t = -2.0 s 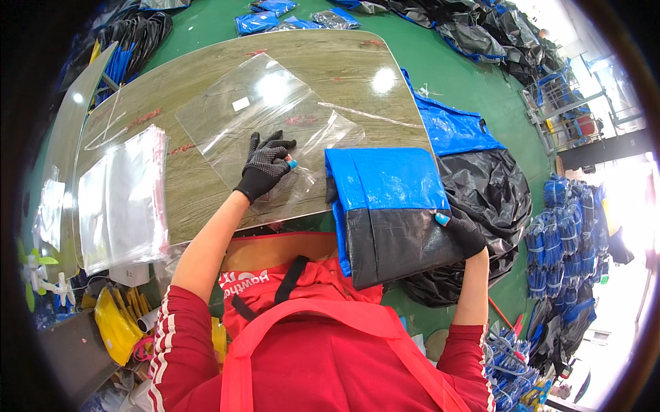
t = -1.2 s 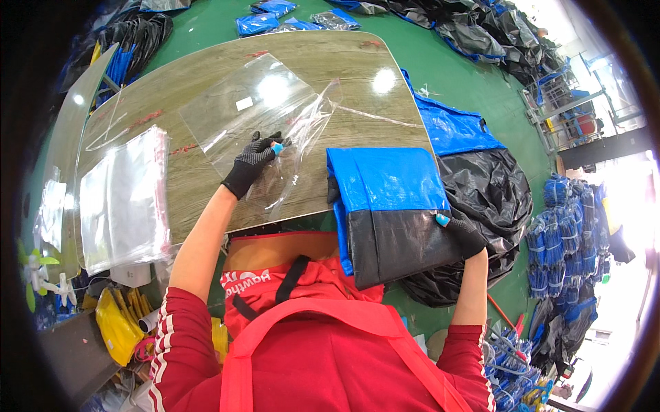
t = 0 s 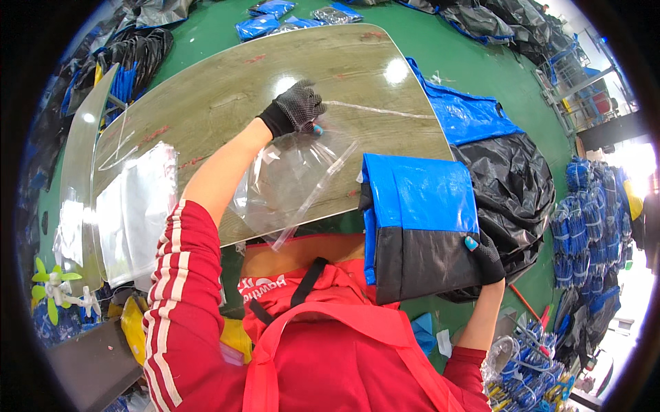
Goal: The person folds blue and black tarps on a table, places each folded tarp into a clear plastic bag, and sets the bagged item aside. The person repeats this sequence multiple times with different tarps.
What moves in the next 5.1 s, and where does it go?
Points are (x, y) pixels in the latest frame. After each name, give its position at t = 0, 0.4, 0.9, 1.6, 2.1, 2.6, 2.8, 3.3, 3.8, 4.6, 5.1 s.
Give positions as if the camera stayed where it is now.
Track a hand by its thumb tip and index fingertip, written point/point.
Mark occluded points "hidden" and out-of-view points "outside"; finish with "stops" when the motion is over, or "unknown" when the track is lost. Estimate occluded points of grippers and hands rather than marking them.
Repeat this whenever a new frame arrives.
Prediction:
clear plastic bag: (291, 180) (287, 166) (287, 169) (276, 156) (274, 158) (300, 159) (303, 158) (308, 157) (318, 181) (330, 205) (332, 199)
blue and black tarp: (421, 228) (421, 224) (390, 207) (294, 244) (295, 246) (290, 245) (293, 248) (296, 250) (308, 248) (331, 253) (327, 250)
left hand: (315, 124)/(318, 109) (292, 173)/(285, 161) (284, 163)/(281, 163) (283, 205)/(283, 194) (271, 217)/(272, 201) (230, 186)/(225, 176) (238, 191)/(245, 185) (242, 210)/(246, 201) (260, 210)/(260, 203) (271, 278)/(276, 253) (271, 268)/(275, 261)
right hand: (468, 239)/(463, 224) (470, 234)/(465, 215) (440, 210)/(437, 186) (365, 154)/(357, 155) (355, 175)/(346, 180) (345, 203)/(351, 189) (357, 201)/(360, 199) (370, 220)/(363, 221) (362, 219)/(362, 202) (380, 258)/(379, 232) (369, 283)/(370, 273)

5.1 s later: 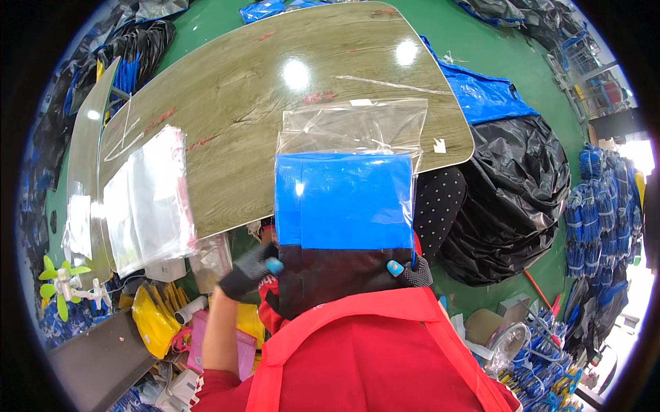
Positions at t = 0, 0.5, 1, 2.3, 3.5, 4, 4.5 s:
clear plastic bag: (349, 175) (323, 188) (347, 169) (339, 178) (307, 178) (330, 185) (318, 202)
blue and black tarp: (344, 229) (323, 234) (341, 226) (331, 236) (317, 227) (332, 230) (326, 231)
left hand: (286, 248)/(290, 241) (250, 263)/(268, 241) (271, 233)/(273, 229) (263, 221)/(278, 211) (236, 214)/(251, 205) (269, 217)/(272, 201) (261, 247)/(268, 238)
right hand: (388, 263)/(389, 253) (374, 240)/(369, 222) (386, 251)/(381, 234) (382, 248)/(379, 209) (368, 223)/(363, 220) (392, 201)/(382, 200) (381, 242)/(368, 223)

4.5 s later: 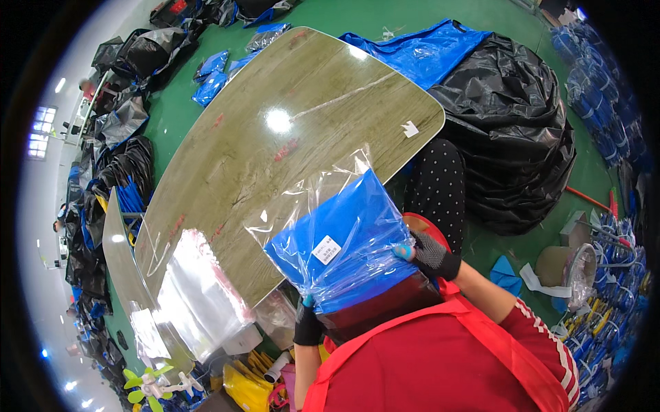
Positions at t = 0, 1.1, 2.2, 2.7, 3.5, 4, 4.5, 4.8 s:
clear plastic bag: (332, 237) (262, 174) (268, 170) (222, 123) (331, 224) (330, 215) (331, 233) (331, 233)
blue and black tarp: (351, 257) (287, 169) (268, 165) (223, 119) (347, 238) (347, 236) (337, 238) (337, 238)
thin white adhesive backing strip: hidden hidden hidden hidden hidden hidden outside (435, 8)
left hand: (305, 294)/(310, 283) (397, 284)/(397, 271) (190, 214)/(196, 200) (138, 171)/(138, 166) (218, 181)/(229, 184) (216, 194)/(228, 178) (204, 228)/(224, 211) (241, 267)/(244, 260)
right hand: (393, 249)/(381, 234) (341, 153)/(351, 113) (326, 109)/(318, 109) (285, 22)/(274, 22) (252, 156)/(250, 151) (247, 74)/(250, 68) (351, 112)/(335, 122) (405, 162)/(378, 153)

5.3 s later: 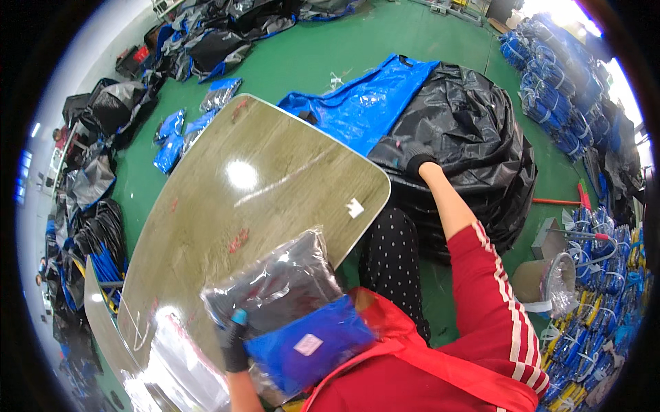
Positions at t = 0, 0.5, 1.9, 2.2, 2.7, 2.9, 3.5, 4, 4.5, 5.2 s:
clear plastic bag: (287, 312) (159, 107) hidden hidden hidden hidden hidden hidden hidden hidden
blue and black tarp: (289, 314) (159, 106) hidden hidden hidden hidden hidden hidden hidden hidden
blue and black tarp: (402, 113) (364, 95) (325, 236) (351, 205) (330, 229) (294, 252) (246, 290) (242, 269) (222, 270) (257, 278)
left hand: (235, 324)/(230, 310) (180, 231)/(193, 218) (202, 360)/(195, 355) (221, 377)/(221, 376) (170, 244)/(189, 235) (160, 281)/(163, 270) (151, 350)/(158, 354) (117, 283)/(110, 293) (113, 274)/(96, 269) (293, 245)/(280, 231)
right hand: (398, 154)/(400, 144) (409, 104)/(405, 90) (500, 126)/(510, 114) (499, 126)/(513, 118) (485, 121)/(494, 121) (429, 99)/(436, 91) (372, 106)/(376, 98) (381, 109)/(387, 104) (363, 91)/(374, 89) (393, 205)/(402, 205)

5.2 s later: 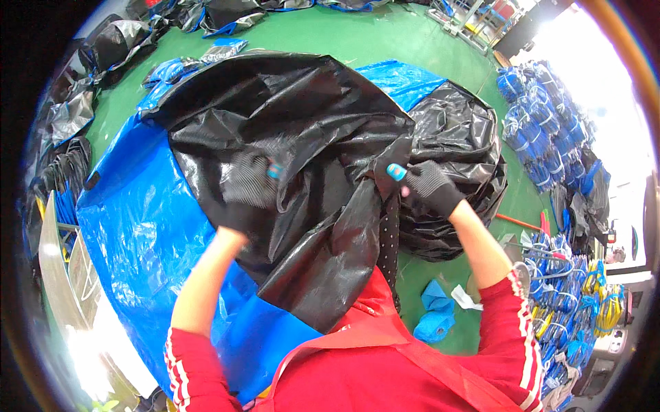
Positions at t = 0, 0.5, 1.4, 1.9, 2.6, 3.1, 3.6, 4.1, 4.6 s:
blue and black tarp: (242, 216) (254, 229) (241, 224) (245, 238) (234, 225) (211, 200) (233, 238) (241, 250) (249, 241)
left hand: (287, 188)/(276, 173) (295, 244)/(293, 240) (359, 210)/(358, 177) (191, 358)/(164, 355) (299, 309)/(284, 277) (252, 236)/(237, 199) (166, 270)/(151, 246) (120, 338)/(112, 328) (84, 218)/(81, 189)
right hand: (392, 166)/(395, 172) (415, 164)/(413, 161) (286, 55)/(302, 21) (303, 137)/(292, 115) (292, 144)/(287, 118) (200, 45)/(194, 38) (371, 210)/(344, 209) (292, 178)/(274, 140) (300, 208)/(284, 175)

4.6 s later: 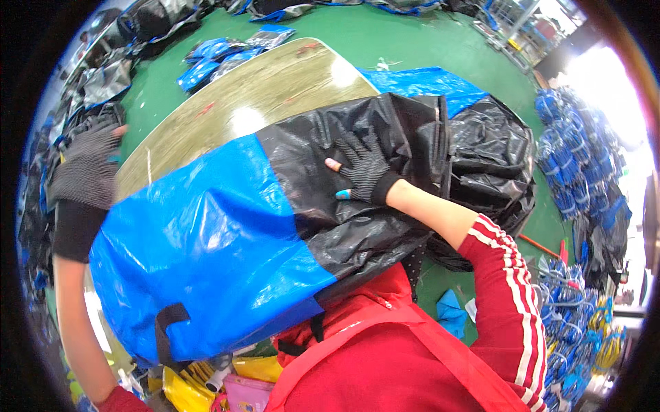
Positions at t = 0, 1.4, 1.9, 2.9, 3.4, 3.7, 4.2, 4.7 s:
blue and black tarp: (284, 221) (314, 204) (298, 210) (271, 219) (275, 214) (286, 201) (291, 203) (256, 221)
left hand: (120, 172)/(121, 143) (371, 190)/(379, 160) (305, 175)/(302, 155) (155, 308)/(160, 307) (296, 211)/(285, 177) (335, 196)/(315, 155) (362, 183)/(350, 147) (314, 179)/(319, 162)
right hand: (339, 197)/(328, 162) (427, 232)/(418, 207) (354, 144)/(359, 140) (363, 132)/(372, 125) (355, 133)/(365, 117) (355, 172)/(347, 149) (429, 138)/(430, 133) (323, 216)/(301, 199)

